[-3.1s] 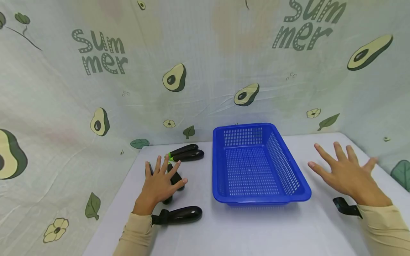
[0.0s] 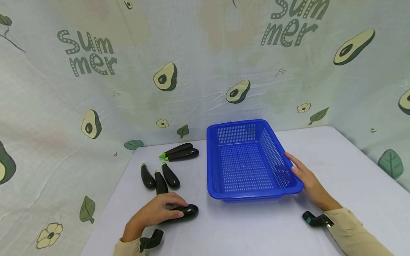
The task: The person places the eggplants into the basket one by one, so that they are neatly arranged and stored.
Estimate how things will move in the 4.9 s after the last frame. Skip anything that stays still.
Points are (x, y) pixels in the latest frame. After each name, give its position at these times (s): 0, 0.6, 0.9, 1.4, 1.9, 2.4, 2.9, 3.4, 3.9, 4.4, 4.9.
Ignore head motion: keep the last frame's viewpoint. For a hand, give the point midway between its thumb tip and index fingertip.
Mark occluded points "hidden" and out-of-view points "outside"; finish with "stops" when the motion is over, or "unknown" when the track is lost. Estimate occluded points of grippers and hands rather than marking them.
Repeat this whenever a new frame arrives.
dark purple eggplant: (177, 213) (179, 210) (181, 208) (186, 191) (183, 175) (191, 160) (201, 156) (216, 144) (225, 131) (230, 126) (234, 130)
left hand: (186, 213) (186, 212) (188, 209) (189, 190) (183, 169) (191, 153) (201, 148) (218, 139) (227, 129) (232, 125) (236, 129)

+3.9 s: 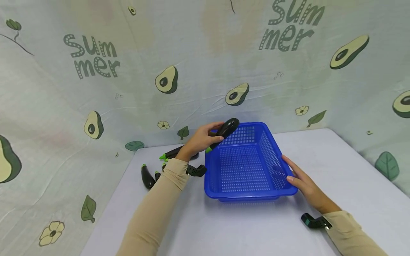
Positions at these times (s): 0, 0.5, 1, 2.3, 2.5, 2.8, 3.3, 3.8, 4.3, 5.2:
dark purple eggplant: (224, 133) (228, 128) (233, 132) (236, 139) (237, 141) (238, 143) stops
left hand: (226, 131) (231, 127) (235, 131) (239, 139) (240, 141) (239, 143) (239, 143) (239, 144) (241, 140) (238, 137)

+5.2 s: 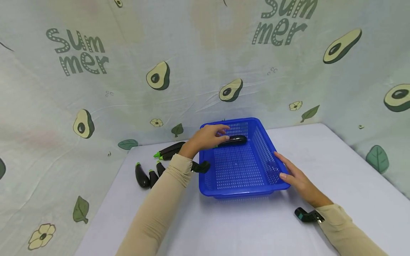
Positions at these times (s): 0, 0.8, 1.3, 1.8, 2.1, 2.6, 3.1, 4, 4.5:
left hand: (231, 134) (196, 149) (168, 164) (144, 173) (137, 174) (139, 173) (138, 174) (141, 180) (138, 180)

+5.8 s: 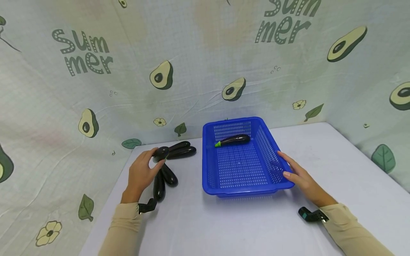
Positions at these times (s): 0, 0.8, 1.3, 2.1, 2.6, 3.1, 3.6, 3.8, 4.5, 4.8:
dark purple eggplant: (159, 154) (179, 145) (189, 136) (207, 129) (217, 126) (226, 128) (230, 130) (229, 131) (232, 135) (234, 136)
left hand: (159, 156) (182, 145) (193, 135) (210, 128) (221, 127) (231, 129) (235, 131) (235, 133) (236, 137) (238, 138)

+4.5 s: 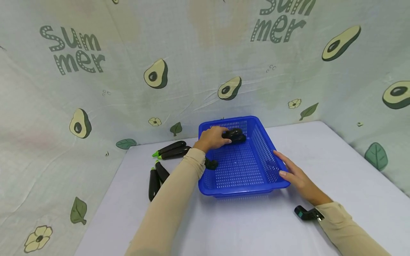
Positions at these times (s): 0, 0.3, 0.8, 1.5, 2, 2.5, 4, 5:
dark purple eggplant: (228, 134) (230, 136) (231, 138) (233, 141) (233, 141) (233, 146) stops
left hand: (232, 136) (234, 138) (235, 139) (237, 143) (236, 144) (237, 143) (177, 164) (151, 183)

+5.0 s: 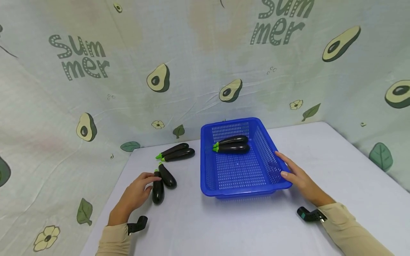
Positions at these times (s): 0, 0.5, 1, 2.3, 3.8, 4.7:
dark purple eggplant: (158, 188) (158, 188) (159, 187) (157, 173) (169, 164) (177, 163)
left hand: (154, 185) (154, 188) (156, 191) (156, 175) (172, 166) (179, 165)

